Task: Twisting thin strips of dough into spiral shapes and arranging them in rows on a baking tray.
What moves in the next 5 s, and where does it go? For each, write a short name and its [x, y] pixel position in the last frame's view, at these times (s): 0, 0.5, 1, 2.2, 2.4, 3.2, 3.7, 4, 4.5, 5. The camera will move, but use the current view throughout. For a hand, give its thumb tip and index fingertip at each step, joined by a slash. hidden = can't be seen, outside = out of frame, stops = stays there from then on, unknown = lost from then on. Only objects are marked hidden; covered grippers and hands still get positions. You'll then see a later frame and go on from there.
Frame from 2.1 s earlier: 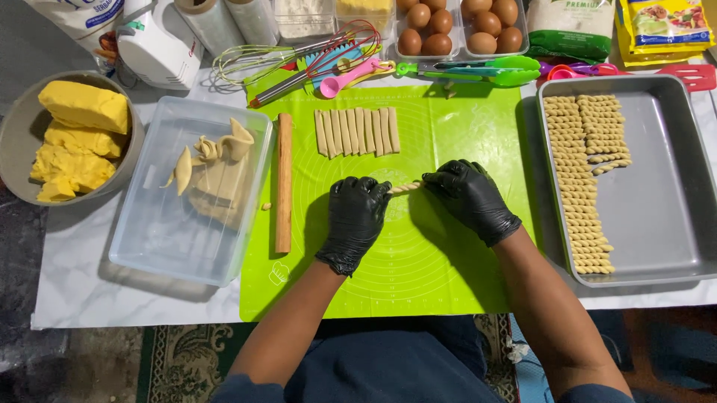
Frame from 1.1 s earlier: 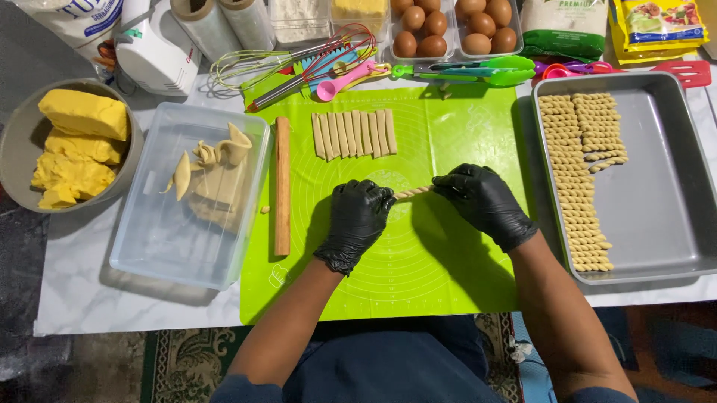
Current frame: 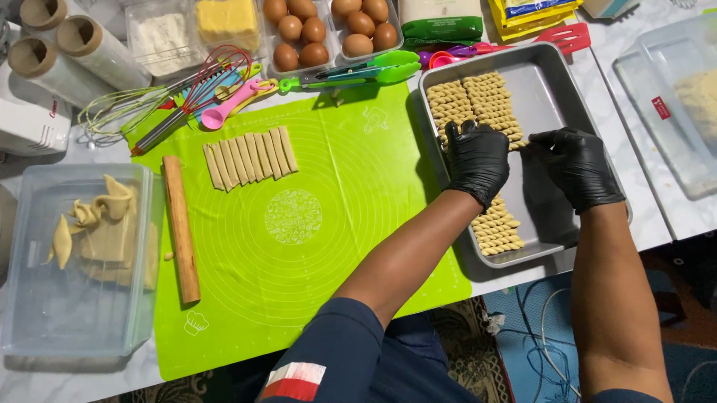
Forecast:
plain dough strip: [288, 149] [288, 149] [288, 149] [289, 155] [279, 160] [315, 210] [314, 213] [313, 214] [312, 217] [313, 222]
left hand: [489, 157]/[493, 159] [485, 149]/[495, 152] [427, 174]/[425, 172] [273, 210]/[269, 206] [281, 211]/[265, 189] [291, 230]/[300, 211] [308, 259]/[304, 216] [305, 269]/[307, 223] [301, 243]/[300, 206] [317, 234]/[310, 208]
right hand: [528, 149]/[533, 136] [525, 147]/[530, 135] [560, 135]/[549, 118] [292, 140]/[289, 125] [297, 152]/[280, 141] [336, 211]/[324, 195] [324, 252]/[311, 218] [335, 262]/[321, 225] [322, 239]/[312, 202] [316, 254]/[309, 220]

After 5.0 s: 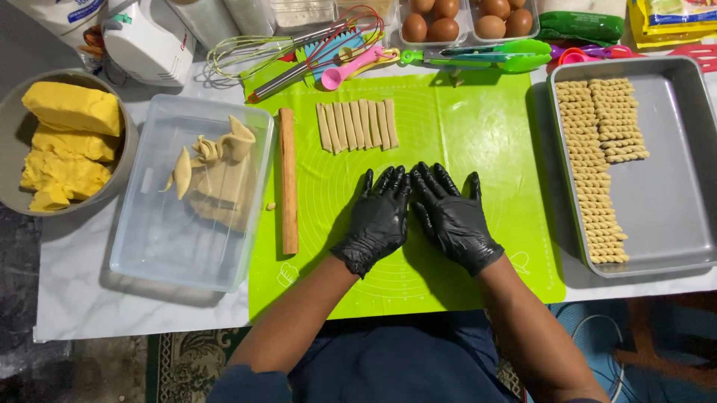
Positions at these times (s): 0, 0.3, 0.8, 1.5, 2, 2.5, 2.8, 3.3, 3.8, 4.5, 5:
plain dough strip: [415, 199] [416, 202] [417, 207] [416, 213] [418, 208] [418, 205] [420, 209] [417, 201] [419, 213] [418, 208] [423, 204]
left hand: [419, 211]/[408, 185] [395, 234]/[409, 196] [399, 242]/[409, 198] [403, 253]/[412, 209] [409, 228]/[410, 192] [406, 230]/[400, 193] [412, 235]/[408, 197] [415, 229]/[416, 187] [413, 248]/[407, 205] [401, 235]/[395, 200] [410, 233]/[388, 194]
right hand: [415, 230]/[411, 196] [420, 231]/[418, 197] [424, 237]/[426, 199] [421, 252]/[422, 213] [428, 226]/[432, 190] [428, 228]/[436, 188] [428, 238]/[429, 198] [414, 224]/[418, 180] [423, 249]/[433, 206] [436, 242]/[442, 199] [447, 234]/[452, 197]

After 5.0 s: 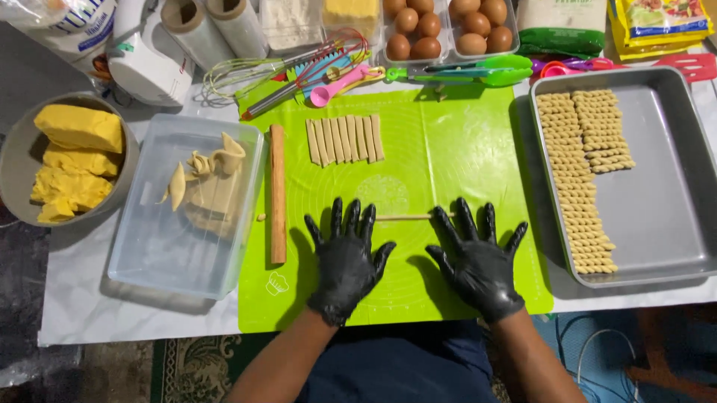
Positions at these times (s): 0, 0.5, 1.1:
left hand: [393, 245]/[371, 207] [400, 241]/[388, 200] [409, 258]/[407, 215]
right hand: [427, 246]/[433, 209] [430, 249]/[435, 203] [408, 254]/[409, 217]

